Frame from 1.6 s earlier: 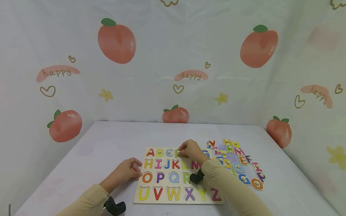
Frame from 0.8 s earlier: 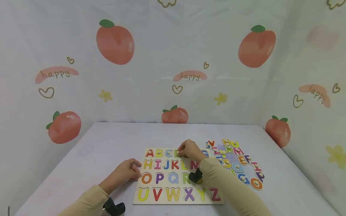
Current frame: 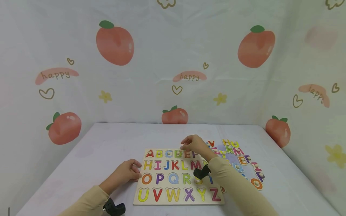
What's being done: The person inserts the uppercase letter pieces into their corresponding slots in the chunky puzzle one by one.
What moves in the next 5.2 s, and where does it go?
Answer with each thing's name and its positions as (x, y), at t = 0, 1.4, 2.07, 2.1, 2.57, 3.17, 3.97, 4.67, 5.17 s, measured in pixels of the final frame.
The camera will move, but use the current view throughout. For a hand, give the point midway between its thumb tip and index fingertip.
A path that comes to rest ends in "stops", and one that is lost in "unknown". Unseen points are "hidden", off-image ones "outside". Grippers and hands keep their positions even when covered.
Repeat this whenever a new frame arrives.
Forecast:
orange letter E piece: (243, 160) (243, 160) (243, 160) (243, 160) (242, 160) (242, 160) (226, 151) (199, 147) (189, 153)
right hand: (180, 147) (231, 152) (242, 158) (242, 158) (242, 161) (242, 162) (225, 153) (198, 149) (188, 154)

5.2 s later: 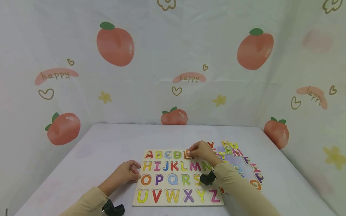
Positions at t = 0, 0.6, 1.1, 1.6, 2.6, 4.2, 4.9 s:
right hand: (187, 155) (185, 156) (184, 157) (184, 156) (218, 148) unknown

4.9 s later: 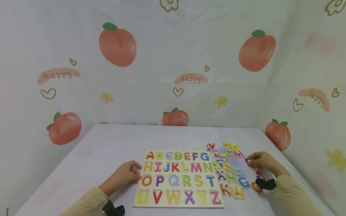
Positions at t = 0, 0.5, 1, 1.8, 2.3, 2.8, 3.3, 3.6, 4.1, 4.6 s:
purple letter F piece: (248, 161) (250, 160) (241, 148) (210, 146) (198, 151) (195, 156) stops
right hand: (247, 163) (249, 161) (239, 149) (209, 146) (197, 152) (193, 156) (193, 157) (193, 157) (193, 157) (203, 149)

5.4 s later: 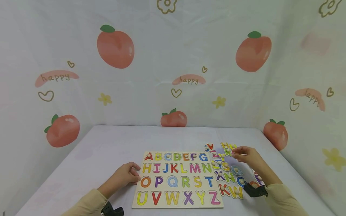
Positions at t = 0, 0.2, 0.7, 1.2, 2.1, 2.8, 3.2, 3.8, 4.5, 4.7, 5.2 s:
blue letter G piece: (242, 181) (242, 181) (242, 181) (242, 181) (242, 178) (225, 157) (214, 151) (204, 154) (203, 156) stops
right hand: (232, 155) (236, 160) (240, 173) (239, 181) (240, 180) (223, 159) (212, 152) (203, 155) (201, 157) stops

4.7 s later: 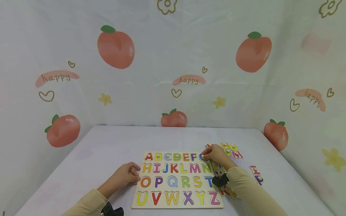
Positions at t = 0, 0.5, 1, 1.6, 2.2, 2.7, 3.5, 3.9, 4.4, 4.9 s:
right hand: (201, 158) (201, 158) (201, 159) (201, 158) (219, 151) (236, 157) (233, 150) (226, 142) (225, 144) (225, 146)

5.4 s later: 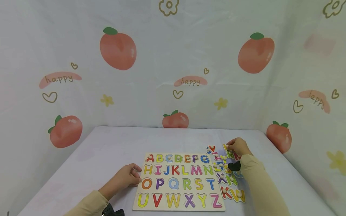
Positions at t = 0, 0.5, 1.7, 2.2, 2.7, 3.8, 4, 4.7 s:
yellow letter H piece: (227, 147) (220, 142) (164, 159) (152, 165) (148, 169) stops
right hand: (227, 148) (219, 143) (163, 161) (151, 168) (146, 170) (145, 170) (147, 166) (187, 155)

